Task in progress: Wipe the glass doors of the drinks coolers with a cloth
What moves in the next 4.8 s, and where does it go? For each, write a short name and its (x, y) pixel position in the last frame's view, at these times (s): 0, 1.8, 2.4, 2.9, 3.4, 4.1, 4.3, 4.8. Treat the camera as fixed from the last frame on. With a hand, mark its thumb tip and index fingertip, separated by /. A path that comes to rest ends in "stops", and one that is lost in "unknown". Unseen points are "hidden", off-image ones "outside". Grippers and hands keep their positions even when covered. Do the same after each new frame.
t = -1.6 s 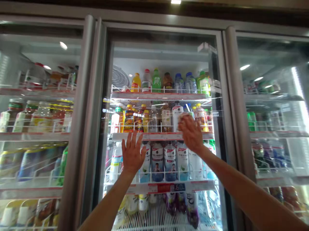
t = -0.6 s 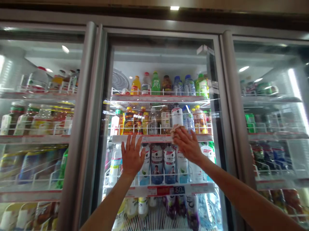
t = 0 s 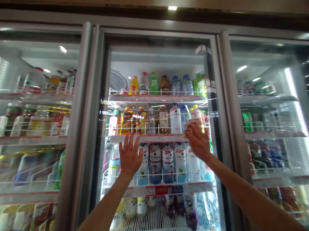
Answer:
crumpled beige cloth: (192, 126) (156, 118) (113, 111) (124, 110) (156, 118) (129, 119) (170, 131) (162, 134)
left hand: (142, 147)/(139, 136) (164, 125)/(164, 116) (127, 116)/(122, 110) (142, 121)/(140, 114) (159, 128)/(159, 121) (139, 126)/(135, 117) (168, 141)/(169, 133) (160, 144)/(162, 135)
right hand: (188, 138)/(183, 132) (204, 135)/(206, 124) stops

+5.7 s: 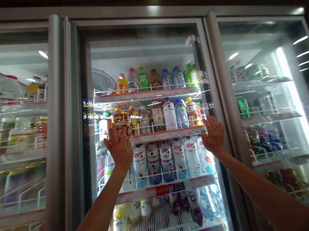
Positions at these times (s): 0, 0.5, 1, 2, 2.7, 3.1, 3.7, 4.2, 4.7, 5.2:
crumpled beige cloth: (122, 129) (107, 129) (136, 128) (160, 136) (155, 134) (165, 138) (162, 133) (155, 142) (165, 142) (177, 153)
left hand: (132, 138)/(131, 127) (122, 136)/(119, 127) (143, 137)/(142, 128) (159, 147)/(161, 137) (154, 146)/(158, 138) (161, 145)/(164, 136) (160, 142)/(163, 133) (153, 153)/(157, 144) (161, 152)/(164, 143) (172, 161)/(175, 153)
right hand: (202, 130)/(202, 119) (202, 130)/(203, 119) (203, 131)/(202, 120) (204, 130)/(202, 120) (204, 130)/(202, 120) (204, 131)/(202, 120) (198, 135)/(201, 122) (199, 136)/(198, 124) (199, 136)/(198, 124) (194, 142)/(195, 129)

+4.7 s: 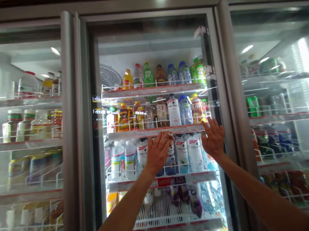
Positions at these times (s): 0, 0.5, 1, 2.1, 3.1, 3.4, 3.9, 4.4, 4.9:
crumpled beige cloth: (168, 137) (179, 147) (166, 151) (145, 138) (164, 141) (149, 126) (145, 122) (134, 124) (119, 130)
left hand: (163, 146)/(166, 137) (173, 156)/(178, 148) (162, 160)/(167, 152) (146, 148)/(148, 139) (161, 150)/(164, 142) (151, 136)/(153, 127) (149, 131)/(149, 123) (142, 133)/(140, 124) (128, 139)/(127, 129)
right hand: (202, 133)/(202, 121) (197, 138)/(198, 125) (197, 138)/(198, 125) (198, 138)/(199, 126) stops

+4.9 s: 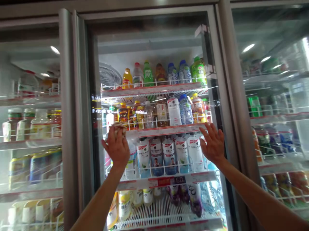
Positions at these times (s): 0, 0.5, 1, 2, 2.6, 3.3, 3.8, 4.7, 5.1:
crumpled beige cloth: (119, 130) (127, 130) (138, 139) (151, 159) (121, 152) (139, 155) (131, 149) (115, 138) (151, 142)
left hand: (128, 138)/(127, 129) (136, 138)/(136, 129) (143, 148)/(146, 140) (146, 167)/(151, 160) (128, 163)/(128, 153) (139, 167)/(141, 158) unknown
right hand: (200, 139)/(200, 127) (200, 139)/(200, 127) (201, 139)/(201, 127) (185, 149)/(181, 138) unknown

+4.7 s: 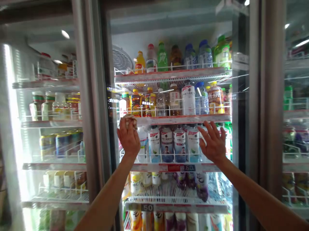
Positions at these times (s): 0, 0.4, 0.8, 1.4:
crumpled beige cloth: (130, 122) (164, 129) (189, 142) (164, 138)
left hand: (138, 131)/(138, 121) (162, 138)/(167, 130) (181, 149)/(188, 142) (160, 149)/(165, 142)

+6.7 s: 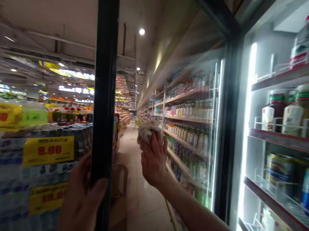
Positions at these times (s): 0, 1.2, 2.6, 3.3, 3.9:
crumpled beige cloth: (149, 133) (171, 130) (215, 130) (188, 135) (207, 144)
glass cooler door with metal frame: (164, 138) (173, 142) (169, 138) (169, 136) (170, 142)
left hand: (105, 171)/(95, 150) (114, 153)/(101, 140) (142, 146)/(139, 133) (151, 145)/(150, 133) (150, 151)/(150, 139)
right hand: (145, 153)/(140, 138) (165, 144)/(165, 133) (205, 131)/(208, 125) (187, 148)/(183, 139) (197, 151)/(199, 142)

